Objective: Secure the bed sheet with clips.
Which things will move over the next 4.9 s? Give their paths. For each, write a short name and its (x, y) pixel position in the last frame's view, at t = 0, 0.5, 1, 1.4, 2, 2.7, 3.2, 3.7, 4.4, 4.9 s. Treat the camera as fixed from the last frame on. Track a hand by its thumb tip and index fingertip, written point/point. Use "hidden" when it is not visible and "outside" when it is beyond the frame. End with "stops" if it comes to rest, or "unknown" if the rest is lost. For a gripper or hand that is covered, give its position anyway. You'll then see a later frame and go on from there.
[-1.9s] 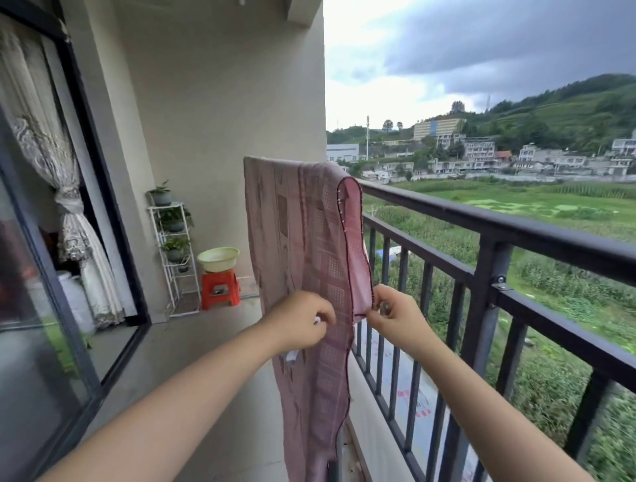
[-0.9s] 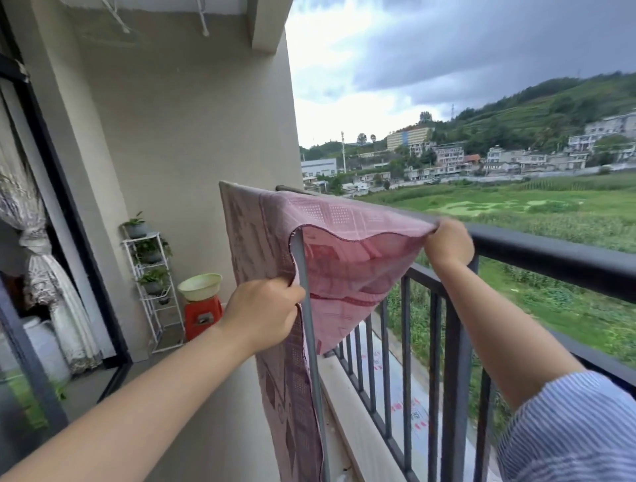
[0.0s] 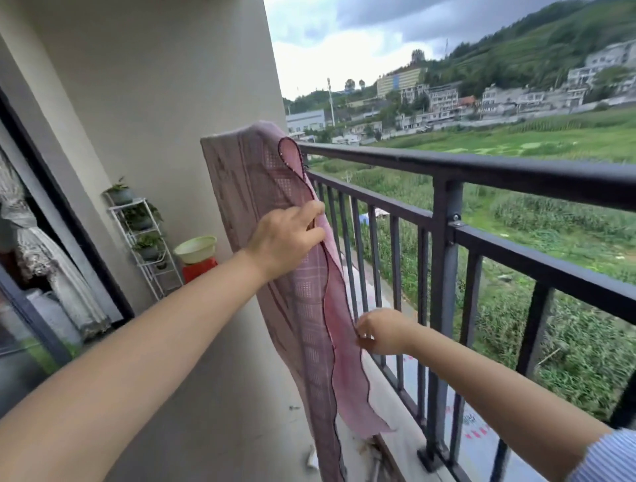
pink patterned bed sheet: (296, 283) (285, 277) (282, 284) (285, 286) (283, 282) (273, 259) (273, 259) (273, 259) (273, 259) (279, 256)
white plastic clip: hidden hidden (344, 299) (366, 307) (339, 277) (325, 275) (320, 278) stops
white plastic clip: hidden hidden hidden hidden hidden (260, 307) (323, 327) (355, 342) (342, 372) (387, 382)
left hand: (304, 233)/(305, 240) (297, 234)/(302, 240) (272, 256)/(285, 258) (273, 263)/(287, 262) (312, 248)/(299, 258) (262, 281)/(267, 278) (311, 320)/(311, 318) (348, 338)/(354, 333) (334, 377)/(345, 378) (342, 349)/(329, 359)
right hand: (356, 338)/(367, 340) (312, 278)/(331, 298) (337, 298)/(332, 284) (351, 282)/(344, 284) (347, 289)/(350, 269) (329, 285)/(335, 257) (336, 342)/(332, 307) (354, 363)/(356, 350) (358, 372)/(354, 356) (397, 385)/(397, 371)

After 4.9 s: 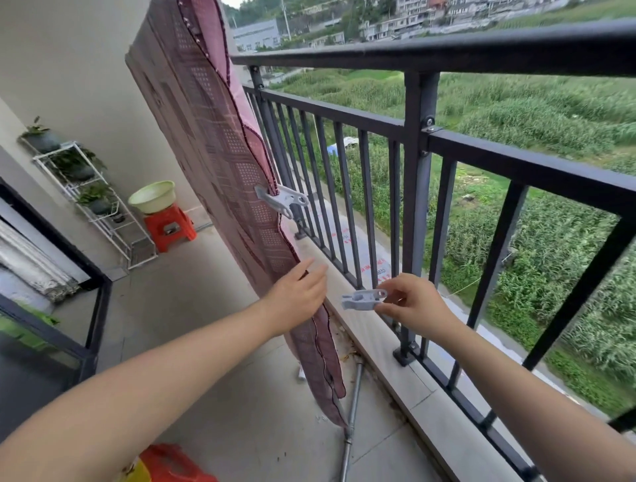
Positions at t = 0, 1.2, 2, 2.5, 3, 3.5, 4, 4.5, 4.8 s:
pink patterned bed sheet: (231, 179) (236, 168) hidden hidden hidden hidden hidden (324, 162) (324, 162)
white plastic clip: (364, 299) (331, 316) hidden hidden hidden hidden hidden (313, 317) (313, 317)
white plastic clip: hidden hidden hidden hidden hidden hidden hidden outside (138, 341)
white plastic clip: hidden hidden hidden hidden hidden hidden hidden outside (110, 329)
left hand: (315, 273)/(304, 285) (315, 287)/(313, 298) unknown
right hand: (373, 300)/(373, 287) (331, 327)/(346, 299) unknown

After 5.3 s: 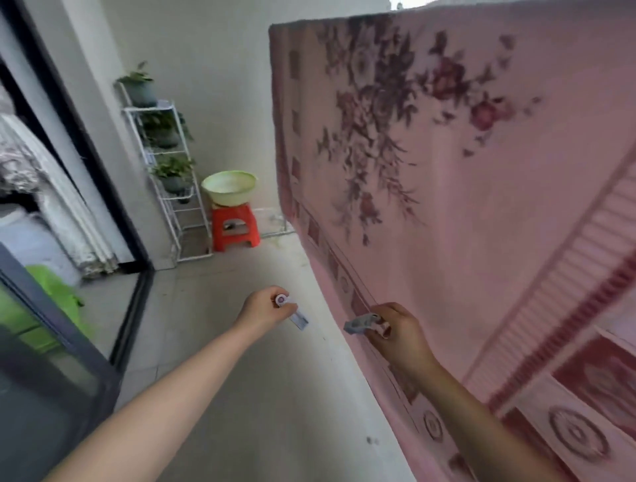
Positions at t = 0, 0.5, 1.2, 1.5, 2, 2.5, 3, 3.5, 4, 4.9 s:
pink patterned bed sheet: (457, 219) (457, 219) (457, 219) (457, 219) (457, 219) (285, 62) (276, 61) (275, 62) (274, 70) (272, 62)
white plastic clip: (364, 324) (274, 191) (258, 115) (259, 92) (267, 91) (275, 89) (271, 79) (273, 82) (273, 66) (265, 50)
white plastic clip: (293, 313) (232, 190) (227, 123) (233, 107) (265, 96) (275, 78) (271, 79) hidden hidden hidden
left hand: (301, 305)/(291, 310) (230, 182)/(228, 174) (225, 110)/(229, 111) (234, 97)/(240, 98) (270, 83)/(274, 85) (278, 66)/(282, 67) (277, 66)/(272, 66) (274, 63)/(275, 69) (274, 67)/(277, 67) (270, 66)/(272, 69)
right hand: (369, 327)/(368, 311) (276, 189)/(274, 181) (257, 112)/(258, 110) (257, 82)/(259, 89) (266, 82)/(271, 80) (269, 84)/(274, 85) (264, 74)/(272, 68) (269, 76)/(272, 65) (269, 62)/(270, 57) (261, 44)/(260, 43)

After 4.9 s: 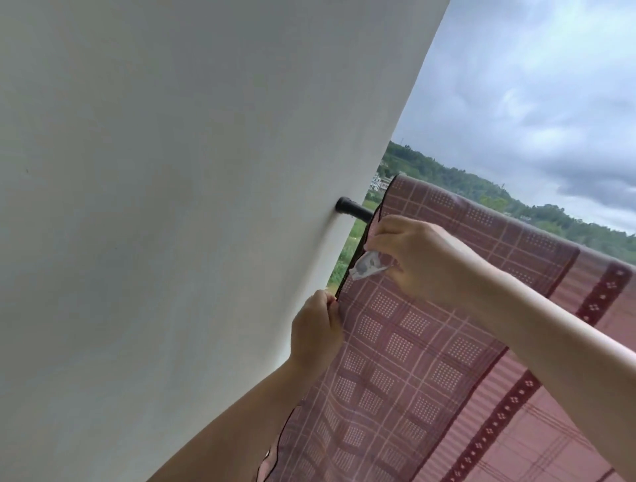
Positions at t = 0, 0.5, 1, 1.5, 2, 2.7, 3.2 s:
pink patterned bed sheet: (467, 358) (462, 356) (454, 360) (424, 395) (374, 433) (354, 436) (376, 429)
white plastic clip: (369, 265) (353, 276) (337, 278) (338, 271) stops
white plastic clip: hidden hidden hidden (254, 394) (235, 450) (257, 439) (266, 436)
left hand: (330, 295)/(332, 300) (337, 299)/(345, 299) (328, 296)/(338, 301) (239, 383)/(244, 367) (227, 438)/(222, 426) (256, 451)/(243, 441) (272, 449)/(259, 428)
right hand: (384, 257)/(356, 238) (358, 261)/(347, 261) (330, 264)/(317, 260) (314, 342)/(294, 336) (295, 411)/(292, 401) (278, 404)/(277, 411) (282, 413)/(274, 414)

